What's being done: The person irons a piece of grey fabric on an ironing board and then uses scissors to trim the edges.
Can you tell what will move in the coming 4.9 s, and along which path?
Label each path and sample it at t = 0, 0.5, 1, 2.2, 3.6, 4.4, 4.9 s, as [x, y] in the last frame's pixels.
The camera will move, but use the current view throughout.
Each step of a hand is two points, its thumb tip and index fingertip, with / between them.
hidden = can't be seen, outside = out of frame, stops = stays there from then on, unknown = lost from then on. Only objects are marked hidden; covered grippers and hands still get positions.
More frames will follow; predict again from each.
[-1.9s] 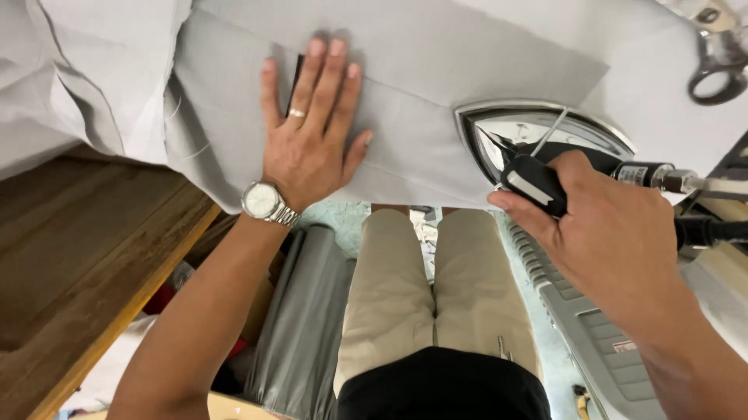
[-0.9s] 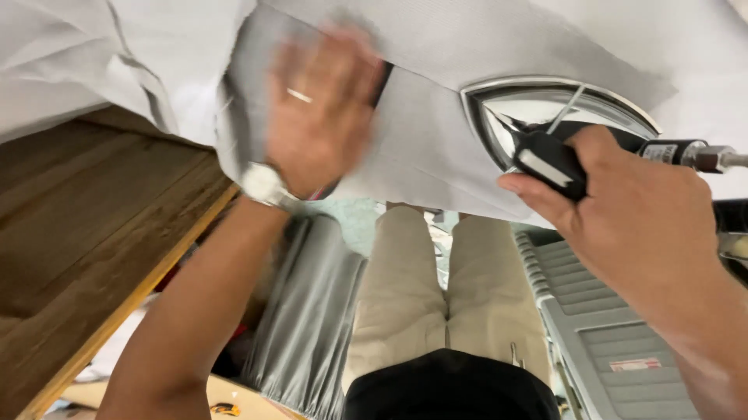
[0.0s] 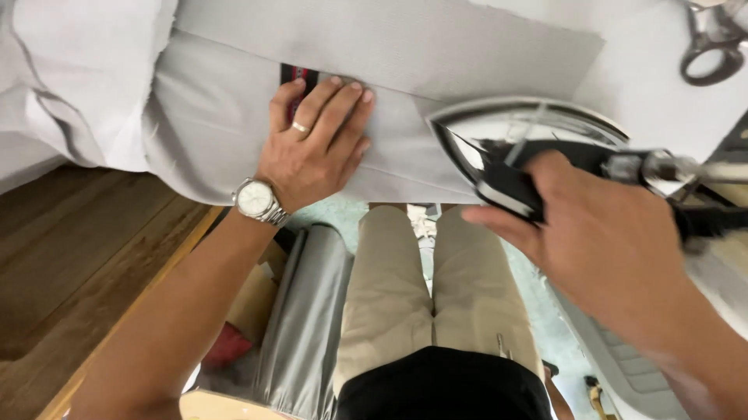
steam iron with black handle: [535, 157] [553, 130] [450, 95] [400, 14] [492, 52] [491, 94] [425, 60]
left hand: [368, 133]/[370, 95] [313, 111]/[309, 61] [260, 91]/[255, 45] [252, 80]/[223, 21] [287, 84]/[264, 26] [290, 70]/outside [279, 25]/[265, 17]
right hand: [476, 220]/[549, 198] [495, 192]/[570, 171] [398, 153]/[477, 122] [345, 39]/[433, 11] [455, 71]/[552, 65] [461, 126]/[541, 106] [382, 112]/[466, 66]

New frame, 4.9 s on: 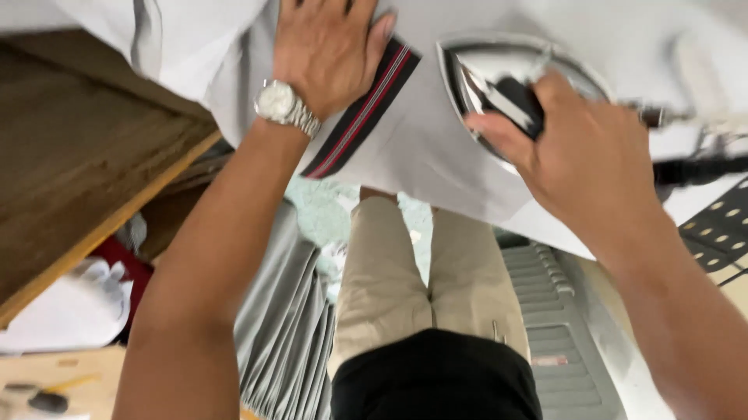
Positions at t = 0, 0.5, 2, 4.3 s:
steam iron with black handle: [522, 99] [551, 142] [655, 268] [490, 86]
grey fabric garment with red and black stripe: [388, 72] [388, 72] [388, 72] [377, 93]
left hand: [391, 14]/outside [396, 83]/[408, 29] [442, 119]/[477, 92] [361, 8]/outside
right hand: [476, 128]/[544, 114] [485, 190]/[543, 163] [619, 292]/[629, 268] [402, 118]/[481, 126]

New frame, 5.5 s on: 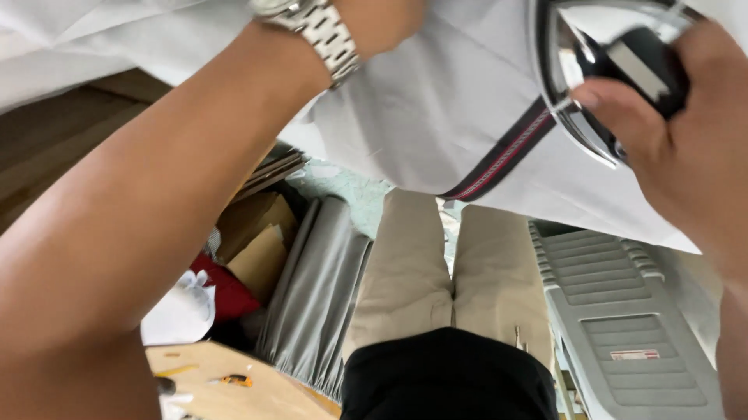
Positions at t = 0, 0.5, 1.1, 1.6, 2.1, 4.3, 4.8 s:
steam iron with black handle: [625, 72] [562, 113] [598, 163] [577, 109] [628, 148] [532, 76] [516, 50]
grey fabric garment with red and black stripe: [473, 99] [444, 96] [476, 100] [476, 100] [466, 106] [400, 93] [419, 92]
left hand: [394, 65]/[397, 62] outside/[445, 2] [443, 71]/[473, 50] [424, 92]/[446, 17] [416, 46]/[443, 40] [296, 27]/[282, 18] unknown
right hand: [578, 90]/[658, 94] [486, 156]/[565, 153] [559, 213]/[613, 205] [505, 133]/[578, 150] [579, 178]/[653, 144] [456, 144]/[542, 110] [438, 118]/[539, 90]

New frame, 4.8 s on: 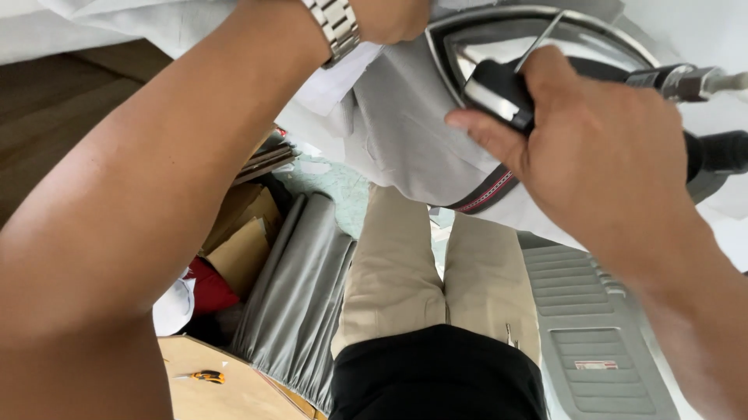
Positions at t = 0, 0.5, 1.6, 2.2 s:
steam iron with black handle: [540, 72] [668, 180] outside outside
grey fabric garment with red and black stripe: [443, 102] [481, 105] [538, 172] [538, 172]
right hand: [457, 129]/[555, 113] [664, 219]/[706, 217] outside outside

